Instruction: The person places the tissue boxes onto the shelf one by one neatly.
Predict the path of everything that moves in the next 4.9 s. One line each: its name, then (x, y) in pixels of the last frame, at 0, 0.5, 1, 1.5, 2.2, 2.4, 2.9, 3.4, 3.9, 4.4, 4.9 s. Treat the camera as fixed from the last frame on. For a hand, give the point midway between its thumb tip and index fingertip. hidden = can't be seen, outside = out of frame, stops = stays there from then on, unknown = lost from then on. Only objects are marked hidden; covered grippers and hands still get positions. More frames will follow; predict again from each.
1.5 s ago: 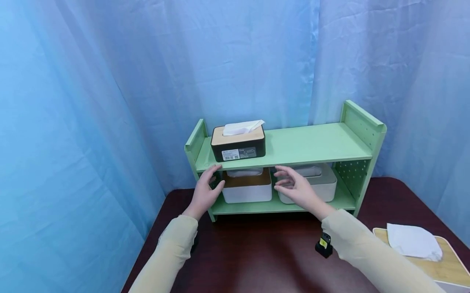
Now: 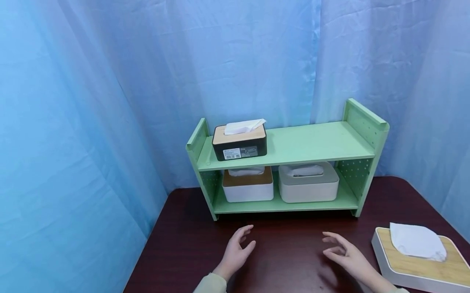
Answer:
white tissue box with light bamboo lid: (422, 257) (422, 257) (422, 257) (422, 257) (415, 256) (408, 256) (376, 252) (345, 250) (320, 249) (311, 249) (306, 249)
left hand: (258, 231) (265, 235) (281, 241) (300, 246) (312, 246) (314, 244) (316, 246) (318, 248) (311, 251) (302, 255) (295, 255)
right hand: (325, 240) (348, 237) (393, 235) (431, 251) (434, 262) (422, 254) (387, 248) (359, 250) (332, 250) (323, 251) (319, 250)

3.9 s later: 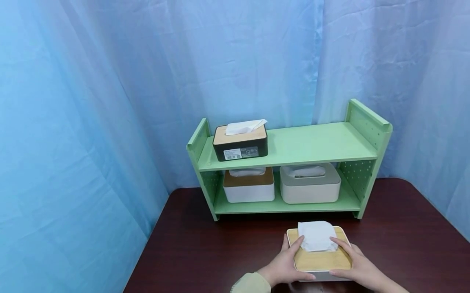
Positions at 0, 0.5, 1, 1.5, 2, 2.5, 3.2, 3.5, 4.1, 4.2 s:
white tissue box with light bamboo lid: (320, 251) (311, 251) (306, 251) (303, 252) (302, 253) (300, 248) (317, 180) (315, 163) (313, 153) (312, 152)
left hand: (312, 252) (302, 257) (295, 256) (289, 257) (288, 259) (286, 255) (297, 192) (295, 173) (294, 159) (293, 158)
right hand: (333, 252) (324, 253) (320, 252) (322, 253) (321, 255) (319, 252) (339, 186) (337, 169) (333, 153) (333, 151)

